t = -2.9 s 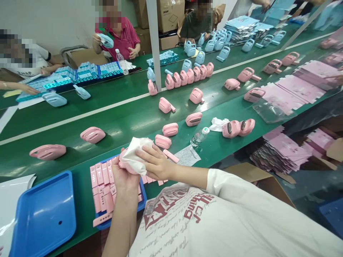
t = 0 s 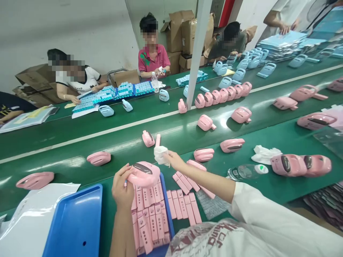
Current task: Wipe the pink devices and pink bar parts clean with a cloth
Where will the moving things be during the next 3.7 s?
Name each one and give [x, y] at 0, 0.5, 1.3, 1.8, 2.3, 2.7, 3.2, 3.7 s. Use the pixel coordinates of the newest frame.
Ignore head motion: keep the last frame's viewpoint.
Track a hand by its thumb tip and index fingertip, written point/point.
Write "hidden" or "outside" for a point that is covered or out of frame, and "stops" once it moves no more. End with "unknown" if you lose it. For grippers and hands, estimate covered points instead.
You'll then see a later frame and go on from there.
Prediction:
white cloth: [161, 155] [163, 183] [221, 195] [229, 179] [233, 191] [232, 213] [243, 198] [220, 181]
pink device with handle: [144, 174] [183, 220] [222, 229] [226, 208] [234, 216] [237, 212] [258, 238] [225, 214]
left hand: [131, 175]/[136, 172] [162, 197]/[168, 196] [197, 190]/[185, 177] [215, 213]/[186, 184] [223, 215]/[196, 186] [221, 214]/[205, 202] [235, 231]/[220, 197] [205, 205]/[198, 192]
right hand: [161, 153]/[158, 156] [178, 193]/[157, 185] [226, 205]/[200, 198] [236, 187]/[213, 173] [251, 208]/[222, 199] [231, 234]/[237, 225] [240, 201]/[244, 208] [238, 195]/[214, 185]

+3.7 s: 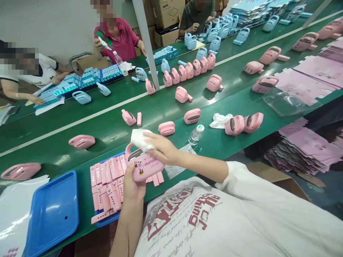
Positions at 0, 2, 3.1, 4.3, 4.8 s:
white cloth: [141, 139] [150, 160] [150, 146] [107, 124] [122, 142]
pink device with handle: [145, 163] hidden [146, 165] [74, 186] [93, 211]
pink device with handle: [82, 141] [82, 141] [82, 141] [102, 128] [100, 124]
right hand: [149, 146]/[143, 145] [152, 178]/[143, 172] [147, 154]/[149, 153] [104, 130]/[109, 128] [120, 144]/[121, 141]

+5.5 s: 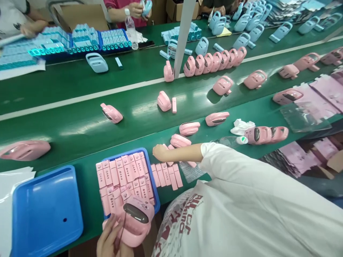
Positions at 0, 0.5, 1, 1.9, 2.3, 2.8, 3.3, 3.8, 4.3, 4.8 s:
white cloth: [154, 152] [152, 155] [140, 131] [144, 132] [155, 180] [171, 166] [153, 221] [175, 247] [194, 174] [173, 192]
pink device with handle: [135, 220] [139, 214] [138, 211] [144, 230] [155, 231] [155, 192] [141, 201] [153, 216] [173, 212] [169, 202]
pink bar part: hidden hidden [150, 141] [143, 116] stops
left hand: [126, 226]/[125, 222] [127, 220]/[131, 216] [124, 219]/[131, 212] [140, 234]/[129, 234] [133, 227]/[128, 235] [150, 210]/[141, 183] [160, 224]/[130, 201] [159, 214]/[135, 233] [168, 216]/[174, 234] [175, 211]/[157, 210]
right hand: [154, 159]/[154, 154] [153, 158]/[153, 153] [144, 134]/[142, 128] [139, 130]/[140, 130] [154, 194]/[147, 199] [170, 177]/[158, 168] [163, 236]/[146, 223] outside/[170, 238] [211, 188]/[179, 167] [198, 185]/[160, 185]

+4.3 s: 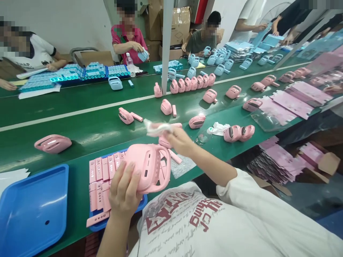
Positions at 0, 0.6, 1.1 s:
white cloth: [156, 128] [143, 140] [122, 170]
left hand: [145, 177]/[144, 173] [151, 174]/[134, 161] unknown
right hand: [163, 131]/[149, 130] [155, 128]/[136, 142] [133, 178]/[118, 175]

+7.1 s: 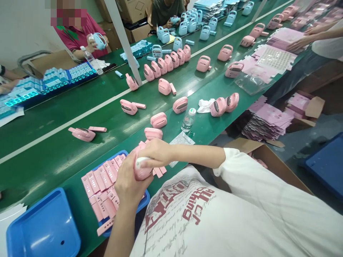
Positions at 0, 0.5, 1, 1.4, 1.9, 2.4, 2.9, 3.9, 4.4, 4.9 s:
white cloth: [141, 162] [155, 123] [140, 156] [151, 142] [187, 146] [209, 123] [211, 127] [153, 146] [200, 131] [170, 143]
pink device with handle: [141, 161] [141, 160] [138, 157] [136, 154] [177, 159] [202, 123] [203, 126] stops
pink bar part: [153, 146] [153, 146] [153, 146] [153, 146] [153, 146] [151, 143] [150, 146] [153, 161] [196, 141] [172, 153]
left hand: [148, 168]/[136, 153] [133, 166]/[132, 155] unknown
right hand: [137, 168]/[141, 165] [158, 117]/[152, 121] [145, 171]/[134, 167] [157, 163]/[140, 142] [179, 148]/[189, 149] [203, 124]/[209, 127] [205, 128]/[211, 130] [151, 147]/[148, 146] [195, 133]/[195, 135] [167, 147]/[169, 146]

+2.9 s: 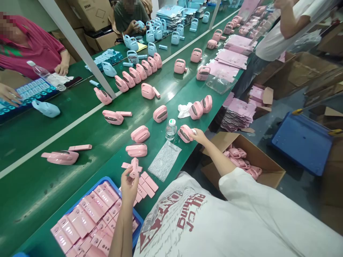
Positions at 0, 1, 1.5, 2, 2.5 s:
white cloth: [193, 132] [136, 173] [184, 139] [157, 157] [155, 163]
pink bar part: [135, 168] [138, 192] [182, 152] [160, 170] [150, 170]
left hand: [137, 173]/[133, 168] [150, 193]/[138, 179] [156, 187]/[151, 178] [164, 185]/[161, 179] [135, 156]/[133, 147]
right hand: [188, 134]/[194, 135] [134, 175]/[131, 173] [179, 143]/[180, 143] [154, 162]/[156, 161] [154, 156]/[153, 160]

